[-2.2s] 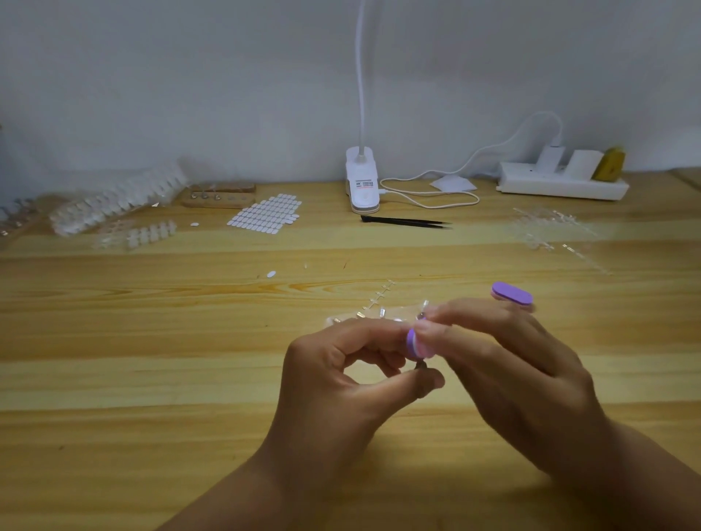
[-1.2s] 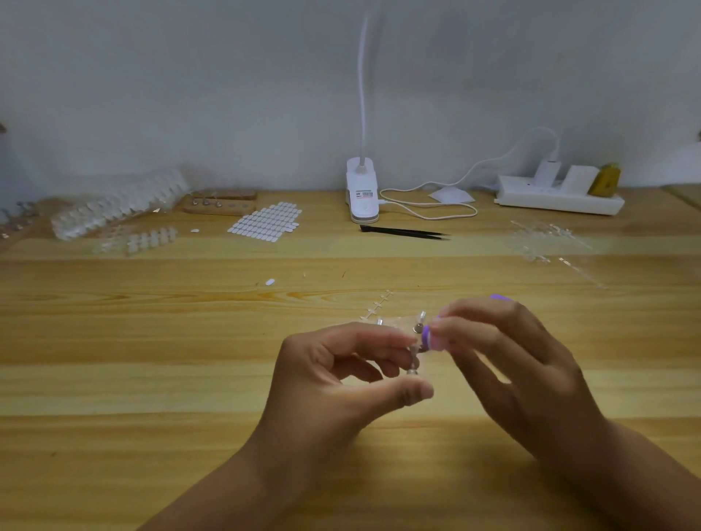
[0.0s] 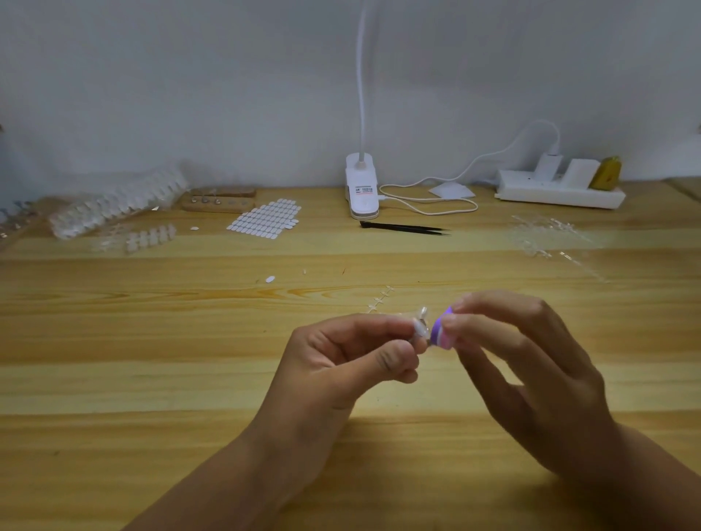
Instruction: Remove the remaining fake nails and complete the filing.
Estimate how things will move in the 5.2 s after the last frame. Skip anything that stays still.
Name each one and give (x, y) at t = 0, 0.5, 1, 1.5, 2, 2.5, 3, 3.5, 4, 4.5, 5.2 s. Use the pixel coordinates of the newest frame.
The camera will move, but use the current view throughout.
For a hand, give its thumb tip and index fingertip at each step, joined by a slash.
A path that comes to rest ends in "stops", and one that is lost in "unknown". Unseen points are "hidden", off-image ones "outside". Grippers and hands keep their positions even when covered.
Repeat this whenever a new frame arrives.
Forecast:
purple and pink nail buffer block: (442, 330) (428, 359) (425, 346) (429, 334) (416, 361) (441, 333) (417, 362) (427, 351) (434, 330) (447, 309) (450, 302)
small metal nail holder peg: (419, 331) (423, 338) (411, 342) (407, 338) (409, 344) (416, 348) (413, 350) (410, 351) (408, 351) (412, 297) (396, 326)
left hand: (421, 354)/(421, 332) (421, 359)/(427, 339) (411, 353)/(423, 354) (408, 343)/(426, 361) (408, 341)/(428, 373) (407, 347)/(421, 380) (414, 353)/(425, 389) (407, 348)/(414, 385) (404, 343)/(407, 384) (420, 294)/(419, 294) (430, 313)/(425, 298)
right hand: (460, 331)/(455, 312) (449, 352)/(441, 328) (452, 344)/(434, 324) (458, 333)/(431, 315) (444, 349)/(423, 334) (454, 336)/(442, 325) (439, 351)/(421, 340) (445, 347)/(431, 335) (451, 335)/(435, 318) (452, 323)/(442, 302) (453, 313)/(450, 297)

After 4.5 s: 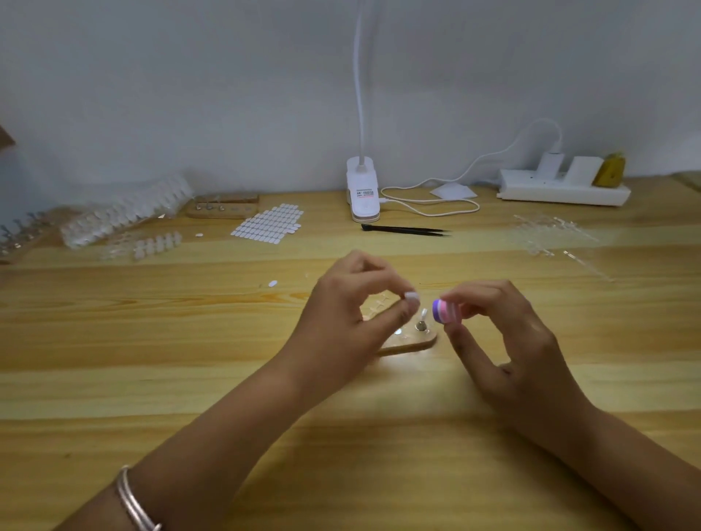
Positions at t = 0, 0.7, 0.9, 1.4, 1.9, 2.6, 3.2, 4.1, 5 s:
purple and pink nail buffer block: (446, 311) (449, 303) (456, 300) (453, 322) (440, 333) (441, 327) (483, 285) (309, 267) (335, 308)
small metal nail holder peg: (411, 299) (396, 328) stops
small metal nail holder peg: (422, 323) (422, 323) (424, 323) (431, 323) (427, 346) (420, 341) (347, 280) (245, 282) (293, 304)
left hand: (418, 296)/(417, 296) (430, 315)/(425, 300) (432, 313)/(425, 313) (434, 337)/(432, 308) (437, 363)/(441, 322) (425, 356)/(421, 339) (344, 290)/(354, 273) (253, 290)/(247, 281) (297, 311)/(299, 308)
right hand: (451, 324)/(441, 304) (452, 315)/(448, 298) (454, 310)/(454, 296) (457, 337)/(458, 304) (450, 343)/(452, 310) (449, 336)/(445, 312) (477, 295)/(487, 278) (291, 283)/(301, 279) (314, 279)/(328, 296)

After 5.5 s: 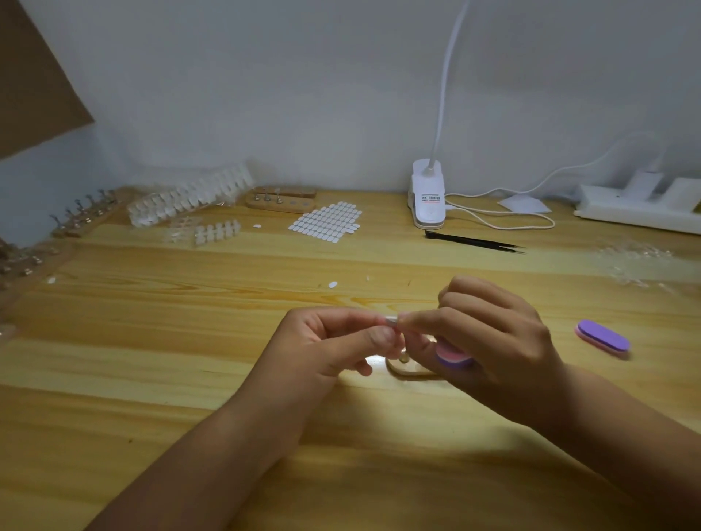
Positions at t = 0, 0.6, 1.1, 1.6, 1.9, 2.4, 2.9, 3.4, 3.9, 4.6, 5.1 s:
purple and pink nail buffer block: (453, 354) (603, 384) (610, 329) (560, 385) (579, 351) (614, 400) (611, 412) (627, 415) (595, 410) (570, 407) (576, 411)
small metal nail holder peg: (390, 322) (502, 350) (537, 350) (531, 361) (533, 364) (521, 393) (509, 419) hidden hidden (511, 419) (512, 421)
clear fake nail tip: (392, 319) (503, 345) (539, 345) (531, 356) hidden hidden hidden hidden hidden hidden (516, 418)
left hand: (393, 338)/(403, 331) (503, 368)/(507, 372) (543, 356)/(545, 355) (537, 363)/(550, 365) (532, 370)/(545, 373) (516, 402)/(530, 406) (514, 423)/(519, 421) (537, 420)/(543, 389) (524, 429)/(532, 414) (514, 423)/(522, 416) (523, 424)/(527, 419)
right hand: (403, 317)/(413, 315) (518, 359)/(511, 340) (614, 346)/(585, 313) (574, 383)/(562, 348) (590, 362)/(577, 319) (554, 416)/(562, 415) (532, 416)/(536, 421) (568, 422)/(524, 411) (529, 415)/(533, 427) (512, 409)/(536, 433) (511, 410)/(534, 426)

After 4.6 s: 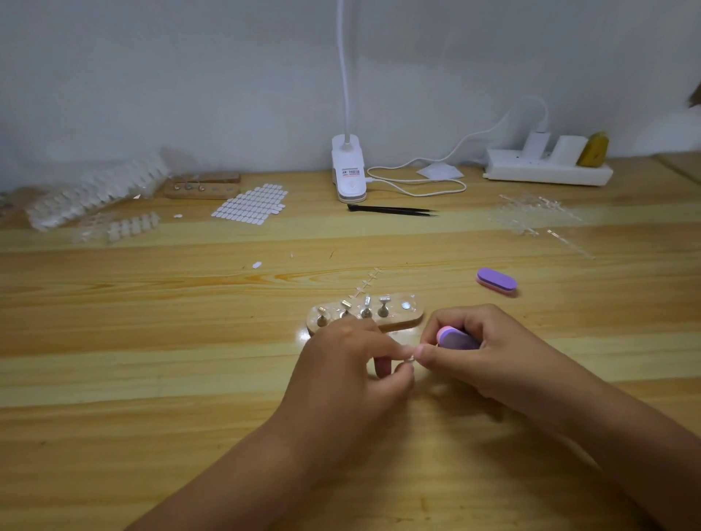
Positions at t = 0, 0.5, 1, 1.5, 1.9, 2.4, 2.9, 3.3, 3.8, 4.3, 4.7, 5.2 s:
purple and pink nail buffer block: (456, 340) (459, 342) (465, 346) (470, 271) (458, 276) (426, 285) (421, 295) (433, 285) (429, 284) (422, 299) (423, 291) (432, 278)
small metal nail holder peg: (410, 359) (409, 360) (406, 357) (414, 289) (407, 296) stops
clear fake nail tip: hidden (412, 357) (407, 355) (416, 281) (409, 292) stops
left hand: (413, 362)/(419, 354) (417, 361)/(422, 356) (415, 366)/(411, 362) (409, 308)/(396, 278) (371, 328)/(367, 291) (419, 293)/(413, 290) (428, 291)/(413, 293) (422, 291)/(416, 291) (424, 295)/(408, 283) (427, 288)/(414, 291) (425, 284)/(414, 291) (419, 293)/(409, 301)
right hand: (412, 350)/(430, 367) (409, 351)/(427, 361) (414, 361)/(417, 360) (424, 289)/(416, 282) (415, 294)/(412, 278) (430, 291)/(421, 270) (431, 291)/(425, 290) (440, 286)/(439, 284) (429, 298)/(427, 281) (430, 306)/(427, 297) (429, 294)/(430, 294) (435, 293)/(425, 277)

